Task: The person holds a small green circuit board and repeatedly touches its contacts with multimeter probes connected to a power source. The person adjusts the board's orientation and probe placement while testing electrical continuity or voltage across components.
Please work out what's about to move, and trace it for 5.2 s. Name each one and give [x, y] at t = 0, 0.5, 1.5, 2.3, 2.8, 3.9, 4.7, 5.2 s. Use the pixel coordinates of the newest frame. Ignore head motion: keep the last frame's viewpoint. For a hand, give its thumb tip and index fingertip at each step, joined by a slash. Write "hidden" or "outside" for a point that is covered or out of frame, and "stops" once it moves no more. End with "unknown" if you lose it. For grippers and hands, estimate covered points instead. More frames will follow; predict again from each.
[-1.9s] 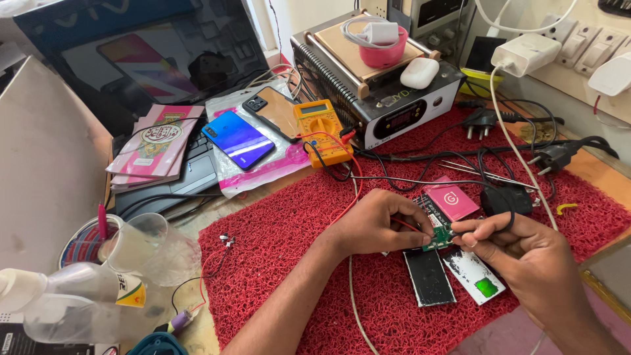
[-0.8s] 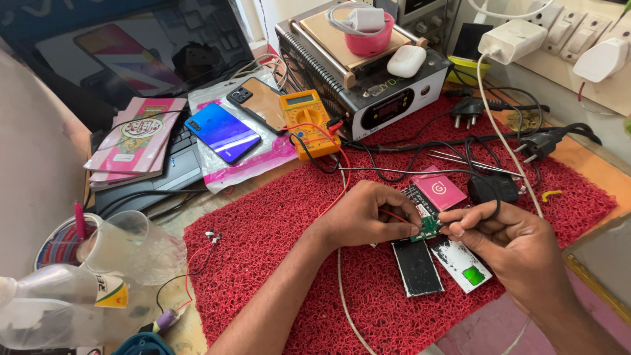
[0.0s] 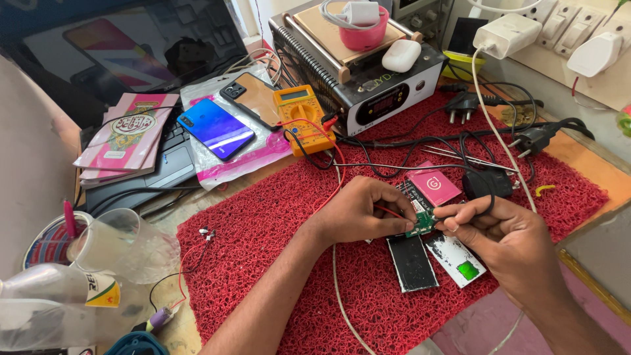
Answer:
small green circuit board: [423, 223] [424, 223] [432, 218] stops
right hand: [456, 224]/[457, 222] [453, 225]/[458, 222] [463, 213]/[466, 207] [460, 213]/[460, 208] stops

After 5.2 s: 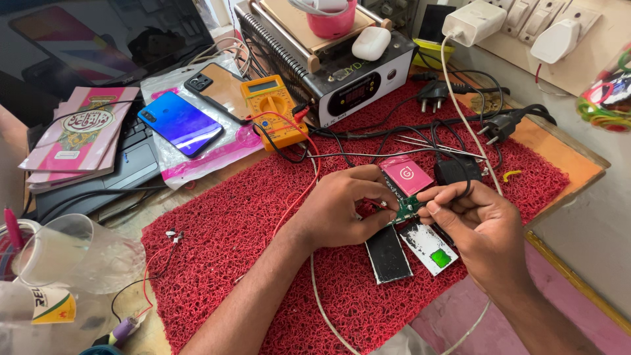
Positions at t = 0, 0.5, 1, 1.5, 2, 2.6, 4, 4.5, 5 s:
small green circuit board: [407, 208] [407, 208] [407, 208] [407, 209] [402, 210] [402, 211] [401, 233] [407, 223] [409, 219]
black multimeter probe lead: [468, 184] [467, 185] [467, 185] [467, 185] [467, 185] [479, 185] [449, 206] [456, 200] [460, 198]

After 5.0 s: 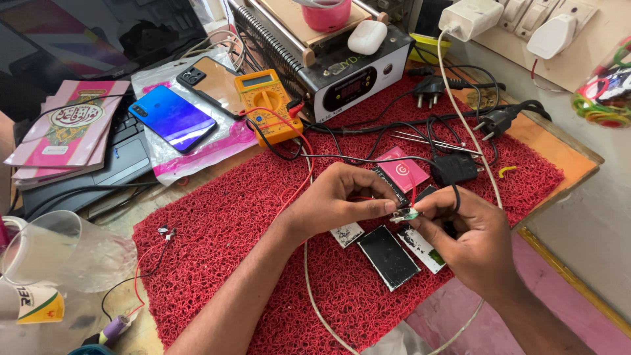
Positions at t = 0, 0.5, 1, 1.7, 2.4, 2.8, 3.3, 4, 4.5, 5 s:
small green circuit board: [405, 215] [415, 205] [416, 206] [417, 206] [416, 206] [407, 208] [401, 215] stops
red multimeter probe lead: [362, 195] [371, 198] [374, 196] [374, 198] [375, 197] stops
black multimeter probe lead: [456, 194] [462, 190] [460, 191] [459, 192] [457, 193] [452, 192] [448, 193] [441, 197] stops
left hand: [391, 209]/[398, 205] [395, 222]/[398, 206] [397, 213]/[398, 200] [398, 213]/[401, 200] [404, 215]/[403, 199] [401, 205]/[403, 197] [397, 209]/[397, 201] stops
right hand: [416, 222]/[419, 211] [421, 215]/[424, 204] [419, 216]/[422, 206] [418, 217]/[422, 207] [415, 218]/[419, 207] [418, 219]/[421, 207] [425, 213]/[422, 211] [431, 215]/[423, 226] [430, 213]/[423, 223] [425, 214]/[419, 223]

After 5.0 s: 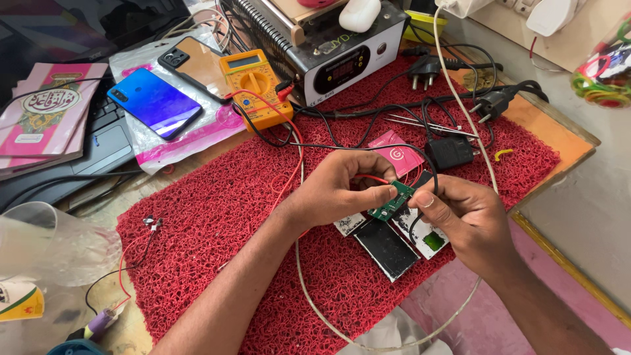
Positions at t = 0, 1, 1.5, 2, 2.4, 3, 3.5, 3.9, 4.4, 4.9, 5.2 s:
black multimeter probe lead: [435, 177] [429, 130] [443, 130] [458, 138] [454, 139] [456, 139] [454, 141] stops
right hand: [422, 198]/[415, 207] [446, 138]/[427, 163] [447, 151]/[426, 176] [438, 154]/[432, 152] [433, 166]/[430, 156] [432, 169]/[432, 159] [424, 173]/[432, 161] [419, 176]/[429, 165] stops

